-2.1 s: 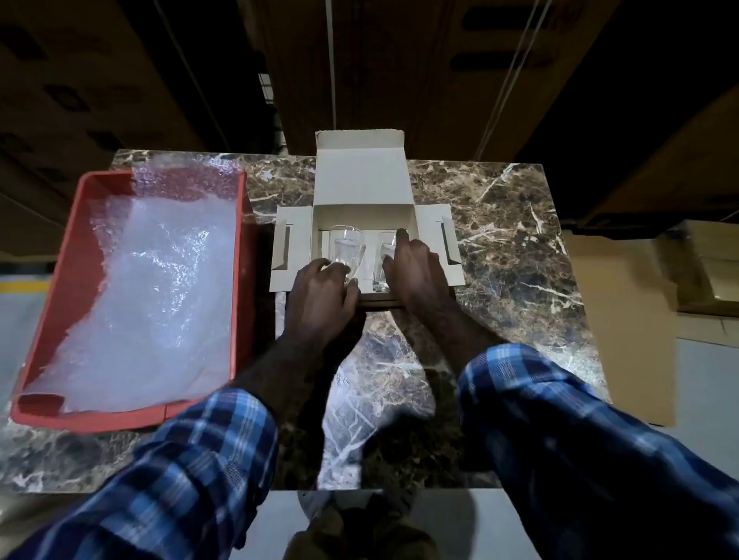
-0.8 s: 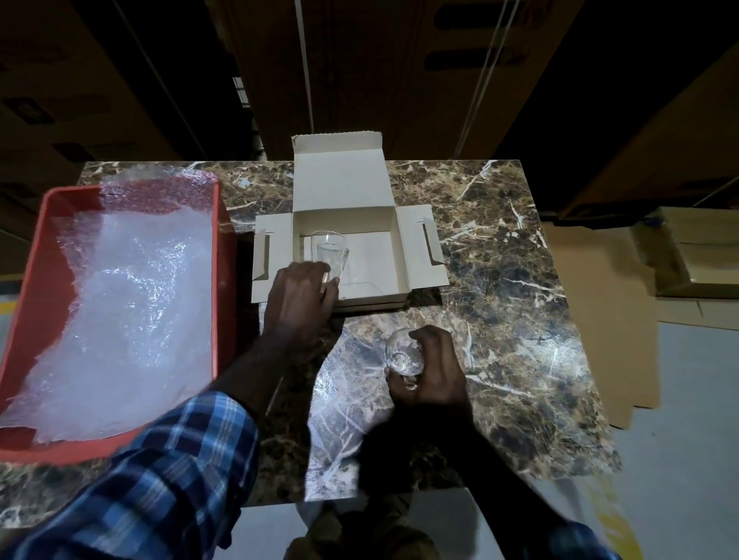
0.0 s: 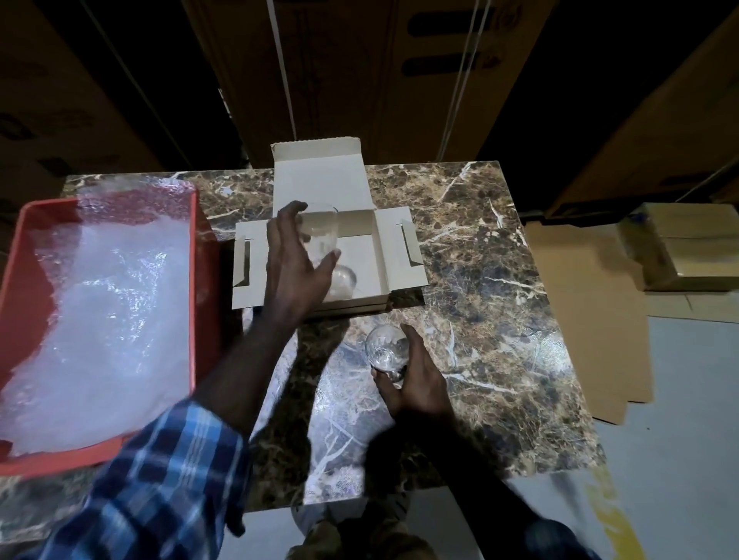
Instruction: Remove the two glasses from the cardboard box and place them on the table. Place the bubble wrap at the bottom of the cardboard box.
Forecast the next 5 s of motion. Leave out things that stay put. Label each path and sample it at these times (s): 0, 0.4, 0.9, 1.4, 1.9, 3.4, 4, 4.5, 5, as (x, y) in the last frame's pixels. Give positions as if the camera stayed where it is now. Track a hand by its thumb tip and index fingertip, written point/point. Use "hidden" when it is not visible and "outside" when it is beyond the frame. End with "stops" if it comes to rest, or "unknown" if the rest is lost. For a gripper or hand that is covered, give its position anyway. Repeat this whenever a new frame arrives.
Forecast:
clear drinking glass: (388, 352) (388, 349) (376, 335) (372, 329) stops
clear drinking glass: (323, 245) (332, 360) (326, 341) (326, 333) (324, 332) (330, 333) stops
bubble wrap sheet: (110, 329) (110, 329) (110, 329) (110, 329) (110, 329) (118, 328) (85, 327) (86, 330) (76, 320)
left hand: (336, 254)/(305, 206) (340, 383)/(321, 331) (348, 361)/(323, 323) (335, 356)/(315, 308) (341, 353)/(309, 304) (62, 401)/(77, 358) (26, 354)/(33, 332) (34, 352)/(46, 340) outside/(10, 317)
right hand: (378, 370)/(404, 322) (378, 370)/(403, 321) (367, 354)/(391, 306) (363, 348)/(387, 302) (363, 347)/(386, 298) (95, 401)/(109, 367) (109, 328)/(89, 336) (100, 349)/(84, 354) (93, 331)/(92, 326)

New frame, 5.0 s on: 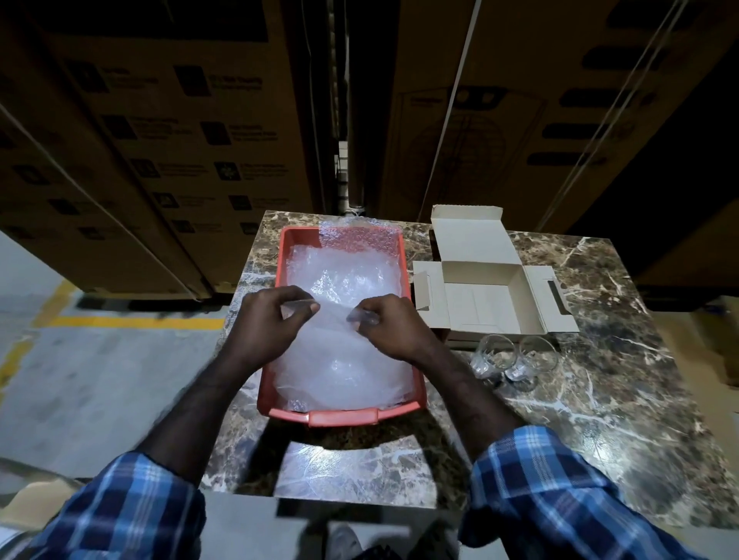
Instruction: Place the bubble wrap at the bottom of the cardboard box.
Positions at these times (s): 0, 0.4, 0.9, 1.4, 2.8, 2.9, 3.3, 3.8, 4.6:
bubble wrap sheet: (338, 314) (360, 255) (370, 256) (352, 326) (386, 255) (411, 253) (558, 247) (736, 288) (669, 408)
left hand: (313, 303)/(315, 303) (332, 240)/(329, 227) (352, 215)/(358, 214) (324, 354)/(326, 344) (348, 259)/(338, 197) (368, 262)/(370, 246) (505, 243)/(505, 249) (667, 249)/(647, 247) (598, 432)/(620, 395)
right hand: (357, 323)/(352, 320) (399, 222)/(387, 227) (439, 232)/(424, 246) (361, 341)/(362, 334) (386, 151)/(383, 158) (414, 141)/(410, 143) (725, 86)/(698, 93) outside (636, 452)/(643, 426)

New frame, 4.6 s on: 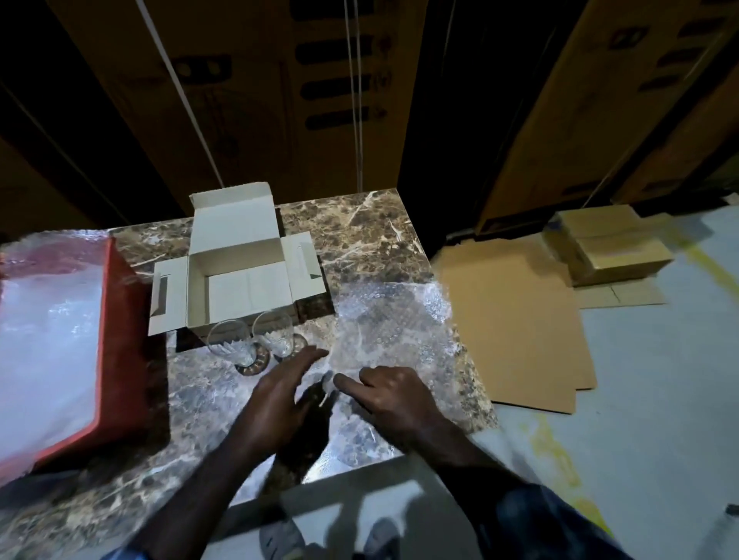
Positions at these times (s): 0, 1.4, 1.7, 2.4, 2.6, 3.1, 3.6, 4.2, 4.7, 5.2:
bubble wrap sheet: (390, 344) (374, 362) (366, 386) (369, 378) (369, 377) (369, 375) (365, 375) stops
left hand: (315, 391)/(326, 349) (314, 402)/(323, 404) (314, 396)/(308, 407) (318, 352)/(312, 356) (320, 350)/(313, 355) (325, 358)/(311, 347) (352, 382)/(349, 355) (358, 414)/(349, 373) (351, 422)/(345, 385) (340, 400)/(342, 392)
right hand: (357, 397)/(337, 374) (426, 419)/(421, 420) (423, 411)/(428, 425) (413, 351)/(417, 364) (416, 347)/(421, 351) (412, 351)/(431, 344) (367, 383)/(372, 357) (377, 415)/(386, 377) (402, 422)/(402, 394) (387, 394)/(390, 386)

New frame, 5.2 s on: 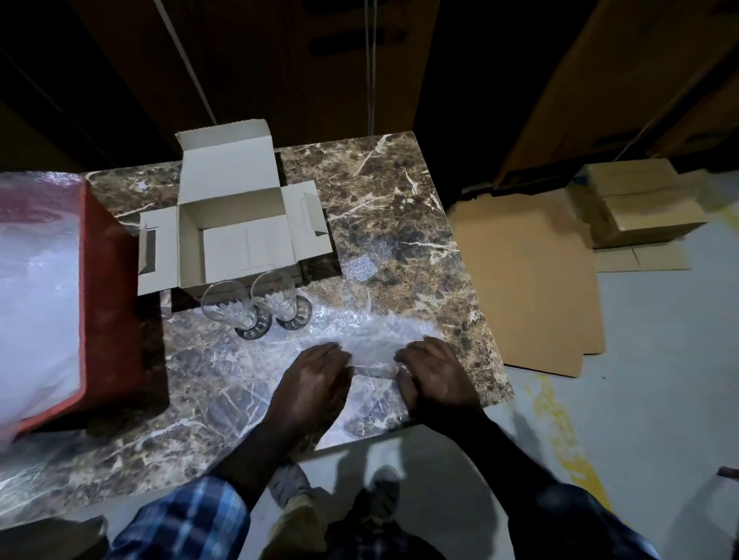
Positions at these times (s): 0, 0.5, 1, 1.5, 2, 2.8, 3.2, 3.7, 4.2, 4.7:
bubble wrap sheet: (372, 344) (280, 314) (198, 232) (196, 162) (238, 236) (246, 248) (247, 252) (248, 252) (249, 252) (242, 247)
left hand: (347, 370)/(348, 361) (239, 288)/(252, 286) (140, 194)/(145, 186) (127, 184)/(141, 170) (176, 286)/(176, 283) (213, 256)/(210, 261) (222, 244)/(217, 228) unknown
right hand: (398, 365)/(401, 356) (344, 306)/(337, 289) (269, 204)/(259, 208) (273, 185)/(253, 163) (287, 249)/(298, 252) (271, 250)/(267, 239) (272, 258)/(256, 223) unknown

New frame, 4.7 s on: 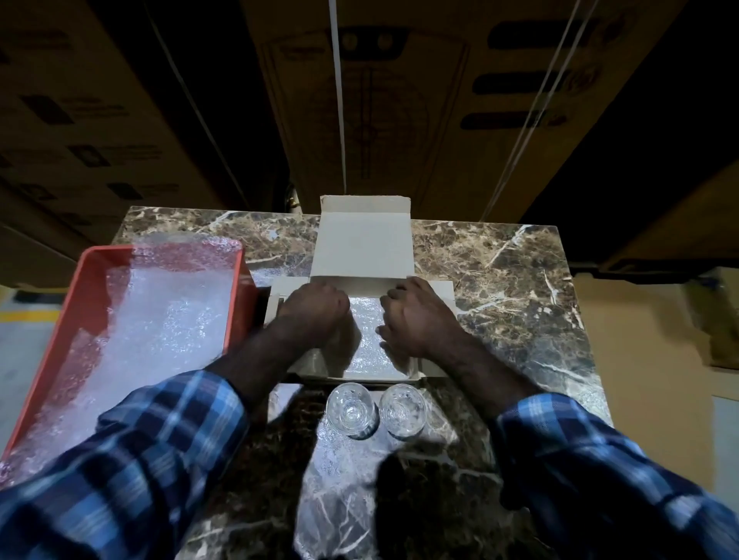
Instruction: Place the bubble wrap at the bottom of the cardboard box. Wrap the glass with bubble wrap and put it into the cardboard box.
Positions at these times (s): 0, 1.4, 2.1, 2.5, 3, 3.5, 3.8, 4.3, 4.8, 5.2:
bubble wrap sheet: hidden (113, 429) (119, 422) (52, 452) (76, 404) (202, 268) (430, 287) (597, 427) (532, 481) (522, 512)
left hand: (330, 320)/(331, 303) (65, 481)/(85, 433) (42, 448)/(70, 414) (31, 448)/(54, 436) (18, 378)/(30, 356) (114, 228)/(83, 201) (360, 254)/(379, 236) (530, 441)/(546, 419) (474, 541)/(479, 522) outside
right hand: (378, 327)/(393, 312) (69, 519)/(103, 465) outside/(63, 500) (85, 479)/(77, 501) (135, 390)/(129, 395) (310, 202)/(290, 206) (650, 239)/(630, 233) (730, 461)/(711, 459) outside outside

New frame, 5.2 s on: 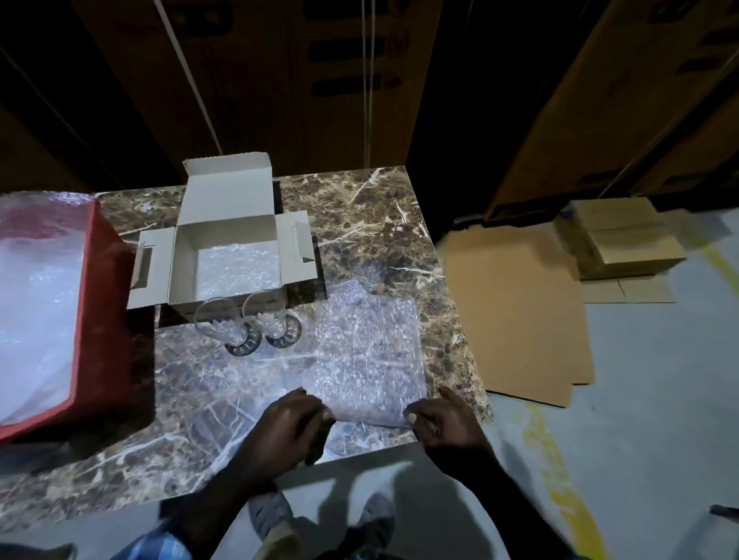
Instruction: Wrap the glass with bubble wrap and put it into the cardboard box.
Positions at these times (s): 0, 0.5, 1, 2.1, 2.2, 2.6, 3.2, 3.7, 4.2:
bubble wrap sheet: (367, 360) (372, 347) (368, 349) (356, 349) (357, 350) (357, 350) (346, 351) (211, 218) (216, 254)
left hand: (331, 407)/(321, 427) (323, 328)/(323, 343) (322, 321)/(314, 330) (347, 373)/(340, 339) (341, 376)/(328, 339) (355, 398)/(346, 356) (316, 354)/(329, 343) (158, 192)/(176, 176) (157, 290)/(186, 259)
right hand: (413, 413)/(405, 419) (408, 364)/(408, 373) (404, 344)/(423, 362) (364, 364)/(380, 334) (375, 364)/(398, 332) (378, 388)/(376, 372) (379, 362)/(369, 348) (273, 201)/(254, 190) (260, 267)/(239, 250)

